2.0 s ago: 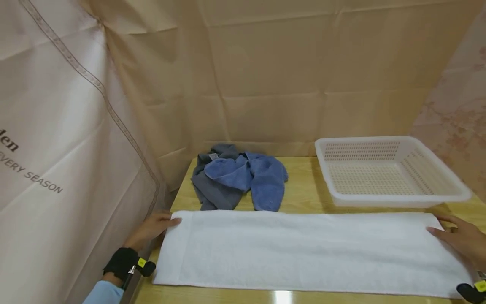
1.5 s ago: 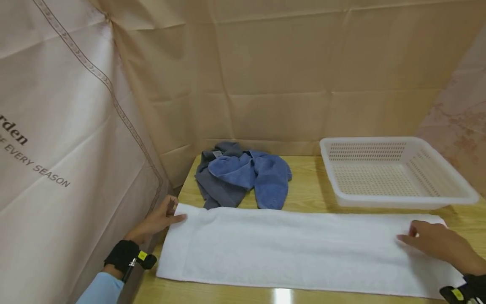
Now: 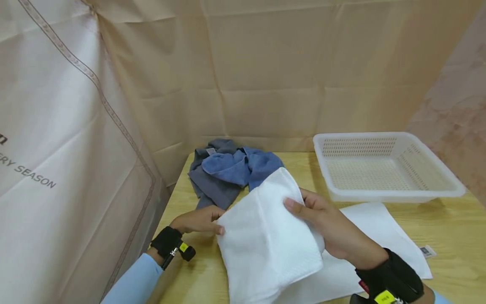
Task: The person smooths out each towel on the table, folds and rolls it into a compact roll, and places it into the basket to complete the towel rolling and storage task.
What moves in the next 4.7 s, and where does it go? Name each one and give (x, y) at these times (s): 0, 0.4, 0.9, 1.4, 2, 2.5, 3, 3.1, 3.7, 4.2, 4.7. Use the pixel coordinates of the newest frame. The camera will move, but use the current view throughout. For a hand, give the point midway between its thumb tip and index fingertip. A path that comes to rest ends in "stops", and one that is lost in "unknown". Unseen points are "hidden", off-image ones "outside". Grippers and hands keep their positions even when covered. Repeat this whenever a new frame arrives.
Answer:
white towel: (296, 247) (294, 246) (305, 254) (284, 251) (273, 240) (297, 234) (297, 232) (297, 233) (297, 233) (297, 225) (296, 223)
left hand: (230, 232) (227, 234) (240, 233) (228, 231) (224, 263) (268, 276) (269, 287) (269, 286) (270, 282) (271, 254) (271, 253)
right hand: (284, 204) (331, 205) (353, 214) (336, 228) (283, 206) (294, 208) (323, 292) (324, 291) (323, 288) (327, 260) (320, 267)

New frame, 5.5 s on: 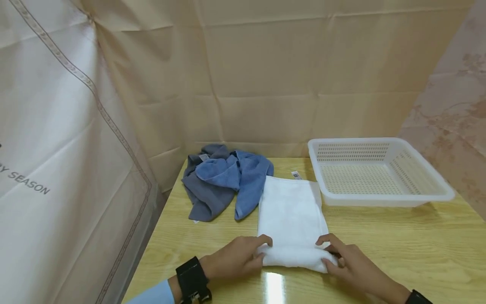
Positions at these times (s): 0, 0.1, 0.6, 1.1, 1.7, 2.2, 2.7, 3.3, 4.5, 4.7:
left hand: (269, 252) (269, 248) (269, 240) (270, 246) (269, 240) (269, 234) (268, 240) (266, 240) (266, 222) (268, 225)
right hand: (321, 254) (321, 251) (318, 245) (314, 253) (320, 243) (320, 236) (319, 246) (317, 245) (318, 225) (317, 229)

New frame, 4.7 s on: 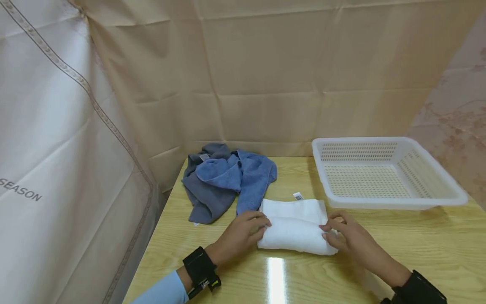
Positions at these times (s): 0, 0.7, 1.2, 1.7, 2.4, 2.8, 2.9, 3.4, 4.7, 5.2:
left hand: (270, 229) (270, 235) (271, 231) (271, 226) (271, 236) (272, 231) (272, 230) (275, 232) (286, 226) (284, 227)
right hand: (322, 234) (323, 239) (321, 231) (322, 233) (319, 237) (319, 233) (318, 230) (316, 228) (299, 227) (296, 228)

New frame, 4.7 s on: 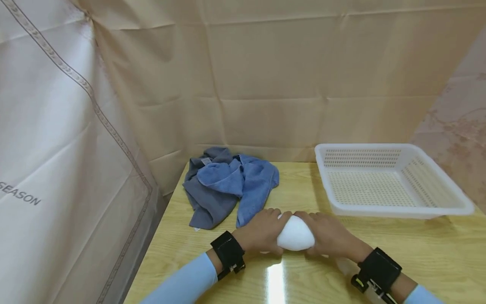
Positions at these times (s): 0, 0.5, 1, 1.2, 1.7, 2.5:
white towel: (295, 234) (294, 233) (293, 233) (291, 232) (317, 167) hidden
left hand: (288, 232) (286, 233) (284, 232) (282, 229) (283, 196) unknown
right hand: (300, 234) (298, 235) (300, 233) (300, 231) (326, 176) unknown

